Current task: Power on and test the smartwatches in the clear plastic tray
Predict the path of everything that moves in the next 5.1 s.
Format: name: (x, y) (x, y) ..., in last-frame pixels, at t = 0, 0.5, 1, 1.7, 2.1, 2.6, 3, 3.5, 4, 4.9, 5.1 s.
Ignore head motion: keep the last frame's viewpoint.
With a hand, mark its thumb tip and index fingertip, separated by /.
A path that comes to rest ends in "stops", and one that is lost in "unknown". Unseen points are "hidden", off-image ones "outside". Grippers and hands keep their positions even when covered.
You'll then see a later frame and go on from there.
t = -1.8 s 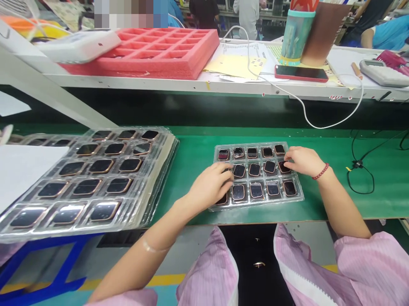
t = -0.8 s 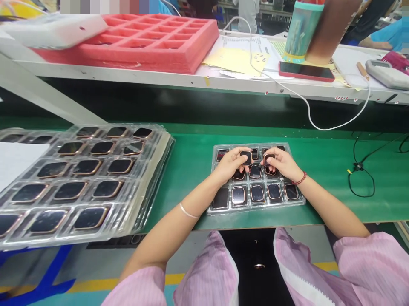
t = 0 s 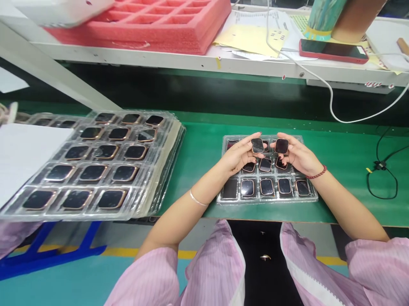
square rose-gold smartwatch: (258, 145) (253, 143) (260, 151) (259, 155) (259, 155) (259, 157) (259, 156) (261, 158) (257, 153) stops
square rose-gold smartwatch: (281, 146) (279, 150) (280, 151) (280, 153) (280, 154) stops
left hand: (255, 143)/(260, 134) (251, 136)/(258, 135) (262, 151)/(265, 143) (262, 158)/(265, 149) (262, 158)/(265, 150) (264, 159)/(264, 152) (263, 159)/(264, 152) (263, 156)/(264, 152) (259, 157)/(263, 147) (262, 156)/(263, 147) (261, 155)/(263, 147)
right hand: (285, 146)/(277, 136) (280, 154)/(274, 144) (281, 149)/(274, 144) (278, 160)/(273, 149) (277, 160)/(273, 149) (275, 157)/(273, 152) (274, 158)/(273, 152) (276, 155)/(273, 153) (276, 158)/(274, 152) (276, 158)/(272, 151) (278, 155)/(273, 151)

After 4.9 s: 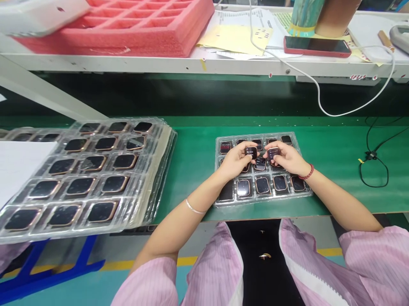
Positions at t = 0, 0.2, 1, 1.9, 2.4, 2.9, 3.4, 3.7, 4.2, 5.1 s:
left hand: (256, 156)/(257, 146) (254, 154)/(256, 146) (255, 156)/(257, 150) (254, 158)/(256, 149) (255, 159)/(255, 149) (255, 161)/(256, 149) (255, 160)/(256, 149) (251, 163)/(258, 147) (254, 162)/(258, 147) (256, 159)/(257, 148)

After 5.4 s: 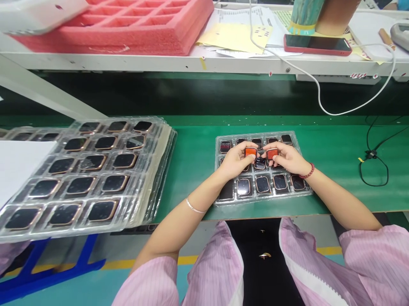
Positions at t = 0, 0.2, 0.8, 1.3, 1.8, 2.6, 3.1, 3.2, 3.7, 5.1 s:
left hand: (258, 158)/(257, 149) (258, 156)/(257, 150) (256, 149)/(257, 151) (255, 152)/(257, 149) (257, 159)/(258, 148) (256, 162)/(257, 148) (255, 157)/(259, 145) (255, 157)/(259, 145) (253, 161)/(260, 145) (255, 161)/(256, 145)

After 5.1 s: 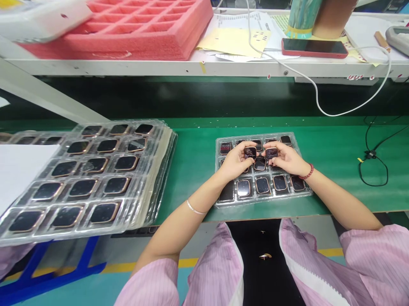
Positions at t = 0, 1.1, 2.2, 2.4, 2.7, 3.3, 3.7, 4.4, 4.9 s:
square rose-gold smartwatch: (250, 153) (239, 140) (252, 153) stops
square rose-gold smartwatch: (271, 153) (280, 138) (274, 153) stops
left hand: (255, 162)/(256, 146) (238, 135)/(251, 140) (255, 160)/(258, 144) (255, 160)/(259, 145) (255, 160)/(259, 145) (255, 161)/(259, 147) (257, 156)/(258, 149) (255, 160)/(258, 147) (253, 164)/(257, 147)
right hand: (270, 162)/(262, 148) (284, 134)/(272, 140) (270, 161)/(266, 149) (269, 160)/(265, 150) (270, 161)/(265, 150) (270, 160)/(265, 151) (270, 158)/(265, 152) (270, 161)/(265, 152) (271, 162)/(265, 152)

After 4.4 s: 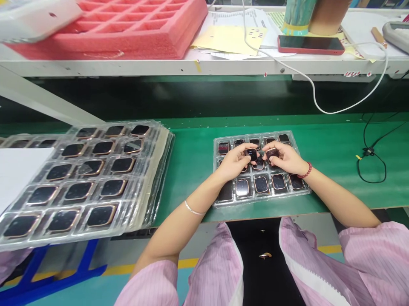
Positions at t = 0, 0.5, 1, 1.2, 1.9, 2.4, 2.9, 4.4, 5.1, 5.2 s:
square rose-gold smartwatch: (251, 155) (250, 154) (271, 218) (271, 263) (241, 144) (246, 151) stops
square rose-gold smartwatch: (272, 154) (272, 154) (273, 153) (273, 154) (282, 171) (272, 151) (256, 224) (269, 149) (271, 147) (270, 146)
left hand: (254, 159)/(257, 147) (252, 163)/(256, 147) (257, 241)/(284, 211) outside/(300, 294) (246, 166)/(251, 140) (248, 162)/(251, 144) (248, 162)/(252, 145) (249, 159)/(251, 145) stops
right hand: (269, 161)/(264, 152) (270, 161)/(264, 151) (269, 159)/(264, 150) (269, 158)/(264, 148) (288, 163)/(269, 166) (274, 144)/(266, 141) (268, 178)/(236, 221) (268, 157)/(263, 143) (267, 157)/(266, 139) (266, 157)/(265, 139)

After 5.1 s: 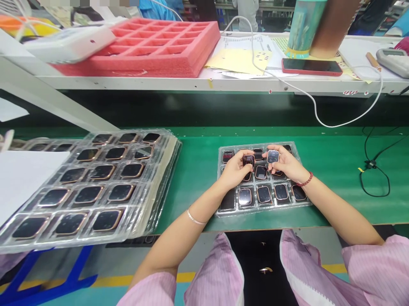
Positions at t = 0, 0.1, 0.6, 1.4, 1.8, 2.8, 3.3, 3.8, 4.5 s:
left hand: (252, 168)/(254, 155) (253, 167)/(254, 154) (252, 164)/(255, 156) (253, 165)/(255, 156) (255, 161)/(255, 159) (253, 169)/(255, 154) (255, 162)/(255, 146) (257, 166)/(257, 150) (257, 166)/(257, 151)
right hand: (269, 166)/(268, 149) (269, 166)/(268, 149) (270, 163)/(265, 153) (269, 164)/(264, 155) (268, 163)/(264, 157) (269, 167)/(262, 154) (270, 159)/(264, 147) (267, 163)/(262, 152) (267, 164)/(262, 153)

